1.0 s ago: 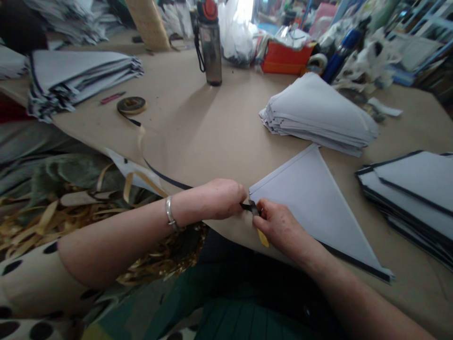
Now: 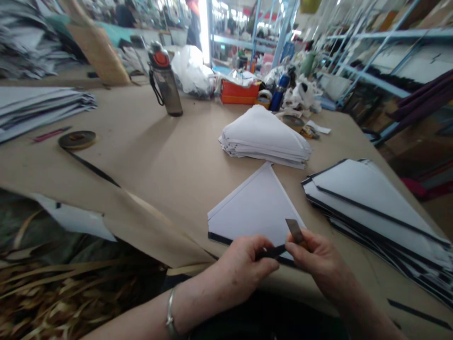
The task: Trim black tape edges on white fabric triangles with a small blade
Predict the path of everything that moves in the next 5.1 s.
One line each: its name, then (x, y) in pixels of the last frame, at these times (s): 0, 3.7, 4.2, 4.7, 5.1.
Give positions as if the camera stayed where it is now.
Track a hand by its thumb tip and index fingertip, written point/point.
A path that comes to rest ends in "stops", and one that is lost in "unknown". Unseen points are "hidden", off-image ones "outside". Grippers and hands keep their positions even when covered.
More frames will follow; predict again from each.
small yellow-handled blade: (297, 234) (275, 155) (232, 188) (216, 199) (221, 221)
long black tape strip: (275, 251) (197, 244) (178, 250) (169, 256) (203, 224)
white fabric triangle: (263, 212) (274, 219) (261, 210) stops
right hand: (286, 245)/(289, 252) (267, 163)/(274, 163) (229, 197)/(232, 198) (217, 205)/(221, 208) (217, 218)/(221, 225)

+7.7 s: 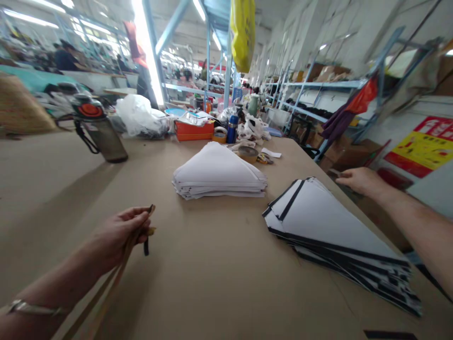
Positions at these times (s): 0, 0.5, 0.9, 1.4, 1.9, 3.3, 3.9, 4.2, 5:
small yellow-handled blade: (337, 174) (260, 164) hidden hidden hidden (272, 310) outside (245, 328) outside
long black tape strip: (147, 236) (172, 193) (172, 189) (171, 190) (142, 224) outside outside outside outside
white fabric triangle: (218, 165) (221, 167) (219, 168) (215, 169) (209, 191) (215, 261) stops
stack of white fabric triangles: (218, 174) (223, 175) (221, 176) (217, 178) (210, 202) (216, 270) stops
left hand: (154, 214)/(150, 215) (181, 177)/(177, 176) (178, 173)/(179, 173) (179, 176)/(177, 174) (152, 197)/(154, 192) outside outside outside outside
right hand: (333, 180)/(336, 180) (254, 165)/(259, 172) (245, 170)/(249, 172) (238, 176)/(242, 178) (238, 199)/(236, 201) (250, 337)/(244, 320) outside outside outside

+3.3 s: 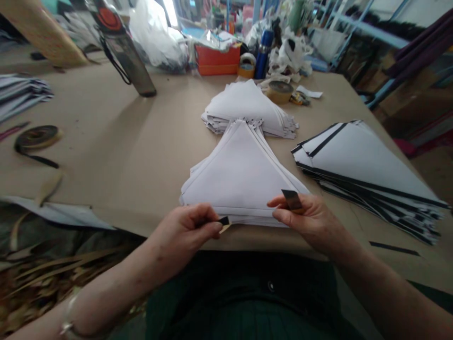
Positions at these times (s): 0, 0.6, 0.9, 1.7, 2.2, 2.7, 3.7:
small yellow-handled blade: (293, 200) (254, 213) (269, 210) (274, 215) (282, 217) (290, 216) (305, 214)
long black tape strip: (222, 222) (231, 227) (232, 223) (254, 232) (251, 230) (257, 212) (252, 211)
left hand: (219, 224)/(213, 232) (242, 229)/(237, 236) (237, 231)/(228, 237) (253, 235)/(252, 241) (237, 238)/(231, 247) (216, 210)/(205, 222) (215, 212)/(205, 222)
right hand: (273, 211)/(268, 206) (246, 223)/(250, 230) (266, 219)/(272, 227) (258, 234)/(257, 235) (271, 229)/(277, 234) unknown

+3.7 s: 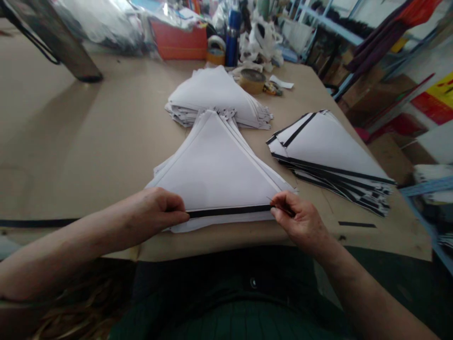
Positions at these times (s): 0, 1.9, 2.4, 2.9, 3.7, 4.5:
small yellow-handled blade: (282, 207) (272, 196) (230, 213) (125, 220) (163, 239) (233, 163)
long black tape strip: (228, 211) (169, 219) (132, 223) (39, 241) (18, 244) (144, 203)
left hand: (186, 218)/(176, 229) (5, 227)/outside outside (17, 200)/(31, 203) (125, 225)/(128, 228) (139, 211)/(142, 219)
right hand: (274, 210)/(273, 209) (267, 206)/(268, 200) (222, 227)/(220, 220) (113, 233)/(126, 229) (154, 227)/(147, 213) (234, 172)/(231, 167)

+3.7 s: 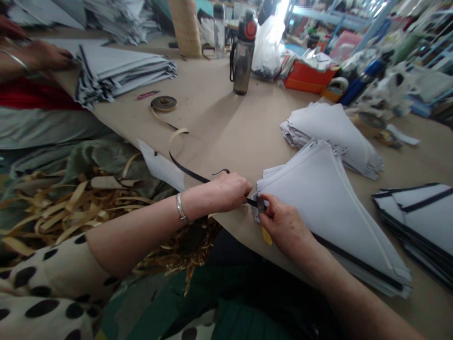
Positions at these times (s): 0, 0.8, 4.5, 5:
small yellow-handled blade: (265, 225) (342, 196) (334, 153) (335, 155)
long black tape strip: (198, 178) (292, 196) (235, 210) (238, 210)
white fabric triangle: (324, 206) (324, 206) (329, 215) (326, 212)
left hand: (244, 198)/(242, 201) (295, 201)/(281, 205) unknown
right hand: (263, 212)/(257, 198) (343, 204)/(334, 198) (327, 158)/(331, 159) (327, 157)/(331, 159)

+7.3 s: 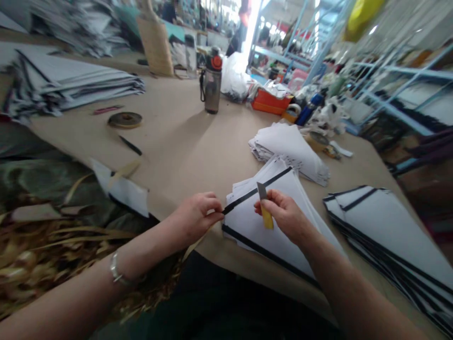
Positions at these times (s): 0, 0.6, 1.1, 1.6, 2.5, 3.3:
small yellow-handled blade: (265, 206) (330, 199) (344, 198) outside (393, 259) (360, 256)
long black tape strip: (221, 212) (243, 211) (244, 196) (291, 225) (332, 255) (313, 253)
white fabric triangle: (285, 227) (274, 220) (272, 215) (382, 216) stops
left hand: (226, 214)/(224, 220) (240, 214)/(236, 218) (246, 204)/(240, 206) (297, 233)/(279, 236) (300, 255)/(285, 259) (291, 251)/(275, 253)
right hand: (258, 201)/(258, 205) (325, 206)/(327, 208) (340, 208)/(334, 201) outside (375, 263)/(374, 266) (352, 263)/(347, 264)

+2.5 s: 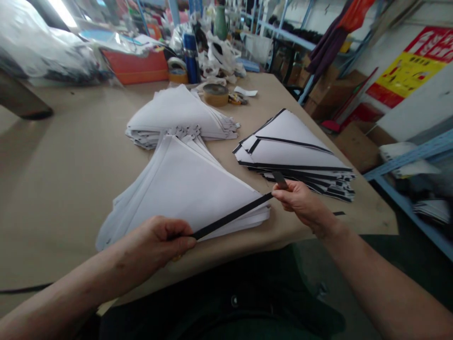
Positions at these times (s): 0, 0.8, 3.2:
small yellow-handled blade: (280, 181) (269, 190) (241, 202)
long black tape strip: (232, 215) (227, 220) (147, 267)
right hand: (269, 195)/(273, 196) (265, 201)/(264, 203) (237, 216)/(237, 208)

